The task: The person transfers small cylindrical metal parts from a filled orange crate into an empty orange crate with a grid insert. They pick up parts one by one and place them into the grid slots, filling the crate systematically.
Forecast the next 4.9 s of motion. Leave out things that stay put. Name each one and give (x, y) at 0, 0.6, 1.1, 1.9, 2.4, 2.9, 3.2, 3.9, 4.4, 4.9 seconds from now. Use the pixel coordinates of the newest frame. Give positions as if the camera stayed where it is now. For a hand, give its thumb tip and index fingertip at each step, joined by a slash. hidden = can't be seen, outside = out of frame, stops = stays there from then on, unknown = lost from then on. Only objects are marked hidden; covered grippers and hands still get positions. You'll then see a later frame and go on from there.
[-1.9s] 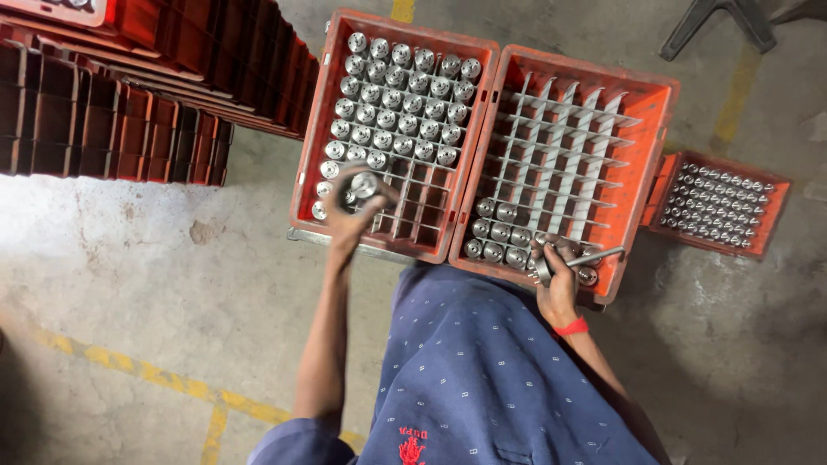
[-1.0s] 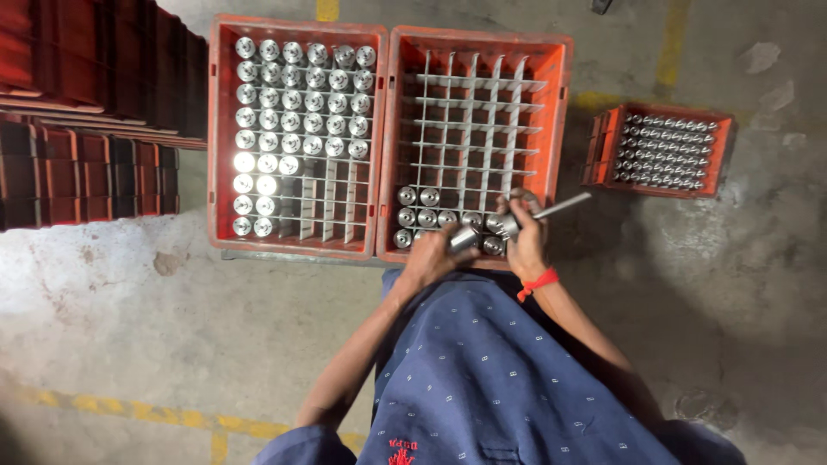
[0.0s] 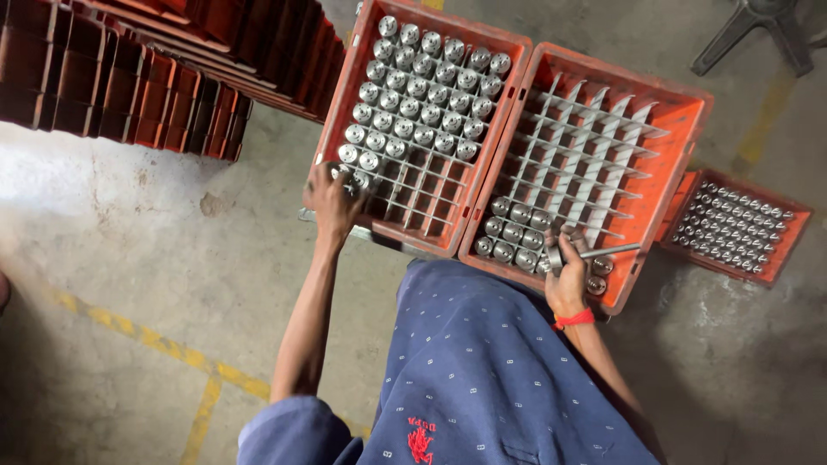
metal pin gauge with long handle: (572, 257) (560, 254) (617, 269) (598, 266) (573, 273) (581, 266) (601, 278) (680, 279) (617, 264) (578, 268)
shiny metal cylinder: (359, 182) (510, 266) (552, 276) (565, 229) stops
shiny metal cylinder: (356, 206) (356, 206) (356, 206) (356, 198) (355, 193) (531, 277) (559, 290) (587, 243) (588, 235) (588, 235)
left hand: (364, 190)/(349, 173) (515, 279)/(514, 261) (567, 298)/(562, 261) (361, 202)/(351, 179) (348, 207)/(346, 178) (538, 296)/(532, 278) (565, 312)/(562, 293) (558, 260)/(597, 237) (370, 185)/(358, 157) (345, 193)/(334, 164)
right hand: (562, 236)/(564, 229) (546, 236)/(546, 228) (607, 246)/(608, 241) (589, 242)/(591, 236) (562, 254)/(562, 246) (567, 248)/(568, 241) (586, 261)/(585, 254) (677, 252)/(681, 247) (606, 239)/(607, 235) (565, 250)/(564, 241)

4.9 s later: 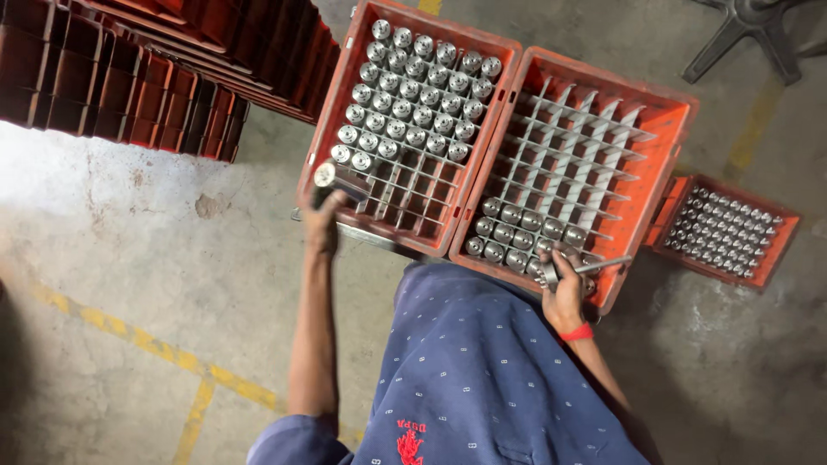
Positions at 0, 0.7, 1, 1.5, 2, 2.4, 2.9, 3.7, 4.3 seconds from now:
metal pin gauge with long handle: (569, 271) (581, 277) (661, 282) (639, 280) (580, 262) (553, 260) (570, 272) (622, 265) (555, 254)
shiny metal cylinder: (339, 182) (543, 286) (578, 262) (595, 242) stops
shiny metal cylinder: (332, 201) (332, 201) (332, 201) (332, 201) (318, 192) (422, 200) (529, 282) (494, 191) (494, 184)
left hand: (342, 196)/(332, 168) (553, 306)/(545, 288) (575, 279)/(581, 245) (439, 209)/(446, 194) (334, 188)/(311, 177) (440, 206)/(435, 208) (543, 302)/(536, 285) (483, 209)/(504, 178) (361, 158)/(351, 132)
right hand: (556, 254)/(556, 245) (567, 258)/(568, 251) (657, 256)/(661, 250) (633, 256)/(637, 253) (568, 242)/(569, 234) (539, 244)/(540, 236) (555, 253)/(554, 247) (615, 240)/(618, 235) (550, 234)/(531, 242)

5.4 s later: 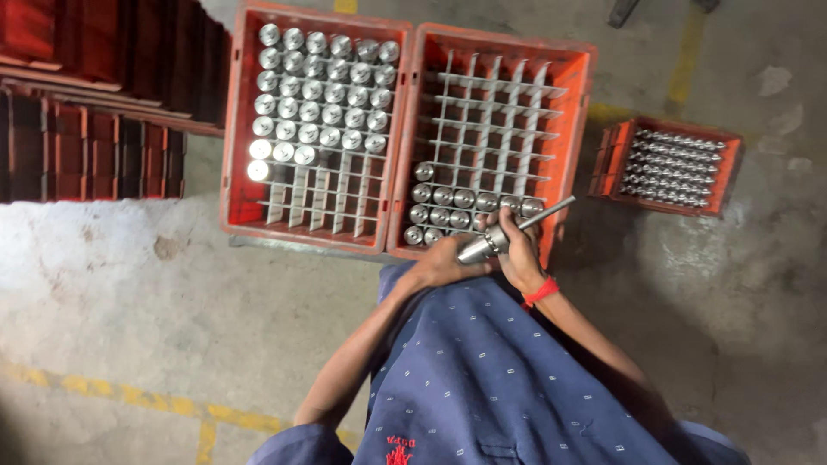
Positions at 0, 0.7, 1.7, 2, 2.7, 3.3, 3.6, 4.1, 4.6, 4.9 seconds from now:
metal pin gauge with long handle: (513, 230) (540, 237) (487, 223) (523, 244) (615, 229) (509, 218) (453, 208) (452, 192) (490, 210) (575, 173)
shiny metal cylinder: (476, 251) (443, 167) stops
shiny metal cylinder: (258, 171) (258, 171) (440, 237) (489, 258) (474, 172) (463, 168) stops
shiny metal cylinder: (304, 155) (304, 155) (304, 155) (304, 155) (304, 155) (304, 155) (296, 146) (399, 203) (464, 234) (480, 174)
left hand: (487, 270)/(482, 241) (321, 189)/(324, 162) (441, 247)/(432, 227) (503, 273)/(493, 254) (464, 189)/(482, 155) (308, 162)/(284, 131) (301, 153)/(275, 127) (407, 209)/(399, 196) (474, 250)/(471, 227) (467, 191)/(477, 153)
right hand: (508, 207)/(497, 216) (553, 212)/(539, 214) (477, 204)/(466, 212) (509, 223)/(495, 239) (612, 208)/(595, 220) (495, 223)/(492, 200) (436, 220)/(435, 196) (432, 216)/(438, 182) (477, 238)/(476, 202) (547, 184)/(555, 164)

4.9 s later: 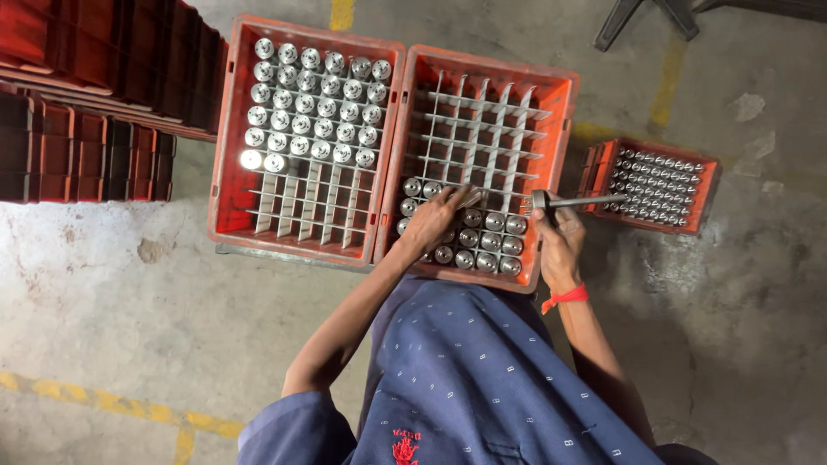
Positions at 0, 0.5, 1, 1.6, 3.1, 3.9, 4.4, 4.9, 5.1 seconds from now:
metal pin gauge with long handle: (558, 203) (526, 229) (488, 233) (473, 220) (479, 229) (468, 240) (572, 219) (543, 240) (510, 232)
shiny metal cylinder: (274, 163) (274, 163) (270, 161) (442, 238) (494, 199) stops
shiny metal cylinder: (251, 159) (251, 159) (251, 159) (251, 159) (242, 157) (445, 255) (516, 209) (517, 202) (517, 202)
left hand: (457, 214)/(468, 179) (323, 178)/(329, 153) (264, 168)/(238, 153) (449, 254)/(443, 229) (241, 163)/(213, 145) (455, 276)/(450, 257) (494, 217)/(527, 188) (356, 178)/(351, 155) (369, 160)/(349, 134)
right hand: (532, 212)/(540, 193) (505, 236)/(511, 222) (470, 244)/(478, 223) (456, 238)/(461, 209) (464, 240)/(470, 220) (456, 261)/(457, 228) (554, 221)/(558, 203) (525, 245)/(528, 229) (493, 242)/(499, 222)

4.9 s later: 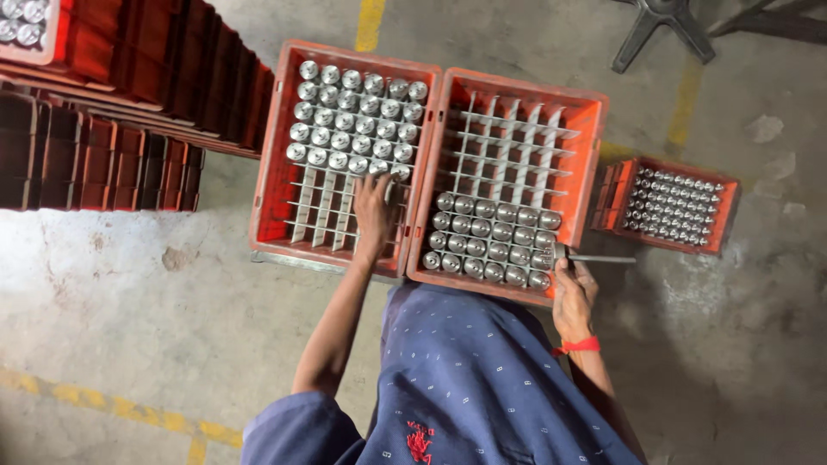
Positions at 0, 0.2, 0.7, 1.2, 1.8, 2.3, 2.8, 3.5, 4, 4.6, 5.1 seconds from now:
metal pin gauge with long handle: (576, 257) (544, 249) (500, 245) (502, 254) (559, 234) (529, 245) (505, 242) (520, 247) (560, 236) (519, 247) (492, 240)
shiny metal cylinder: (401, 172) (401, 172) (397, 200) (477, 266) (451, 181) stops
shiny metal cylinder: (379, 168) (379, 168) (379, 168) (379, 168) (379, 168) (378, 167) (404, 192) (486, 265) (470, 185) stops
shiny metal cylinder: (358, 164) (358, 164) (358, 164) (358, 164) (358, 164) (358, 164) (358, 164) (358, 164) (358, 164) (356, 162) (440, 239)
left hand: (397, 195)/(394, 173) (409, 177)/(392, 154) (424, 196)/(416, 208) (493, 283)/(482, 260) (441, 198)/(460, 170) (384, 170)/(369, 149) (429, 198)/(418, 196) (499, 281)/(488, 259) (452, 203)/(470, 177) (373, 166)/(350, 145) (454, 247)/(444, 231)
right hand: (558, 261)/(560, 246) (527, 258)/(533, 239) (481, 258)/(488, 236) (492, 274)/(492, 243) (542, 242)/(544, 221) (514, 253)/(517, 234) (488, 255)/(492, 234) (508, 264)/(507, 239) (541, 244)/(546, 222) (502, 257)/(508, 236) (476, 259)/(482, 233)

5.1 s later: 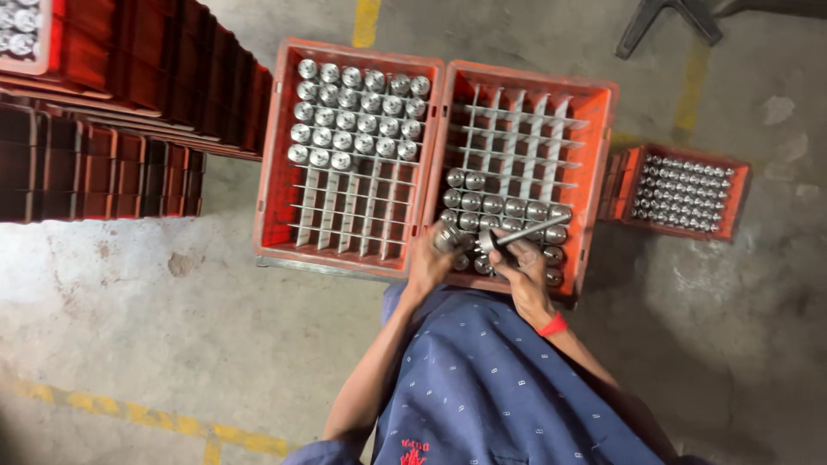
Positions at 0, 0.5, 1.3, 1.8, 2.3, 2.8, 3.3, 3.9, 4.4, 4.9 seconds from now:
metal pin gauge with long handle: (505, 238) (547, 257) (625, 236) (575, 247) (528, 250) (517, 237) (566, 245) (579, 249) (534, 246) (508, 236)
shiny metal cylinder: (451, 238) (503, 272) (498, 183) stops
shiny metal cylinder: (340, 160) (340, 160) (340, 160) (340, 160) (329, 167) (479, 258) (510, 260) (519, 180) stops
shiny metal cylinder: (319, 158) (319, 158) (319, 158) (319, 158) (319, 158) (319, 158) (319, 158) (319, 158) (315, 153) (450, 238)
left hand: (466, 246)/(455, 229) (505, 283)/(504, 261) (478, 199)/(502, 165) (358, 167)/(349, 144) (338, 173)/(320, 160) (487, 270)/(478, 248) (527, 275)/(515, 248) (440, 186)/(448, 170) (327, 155)/(303, 135) (456, 248)/(453, 227)
right hand: (489, 257)/(494, 231) (532, 279)/(537, 244) (605, 245)/(610, 222) (558, 254)/(560, 241) (513, 263)/(517, 240) (502, 255)/(505, 228) (553, 257)/(554, 236) (561, 259)/(561, 240) (520, 258)/(524, 236) (493, 256)/(497, 228)

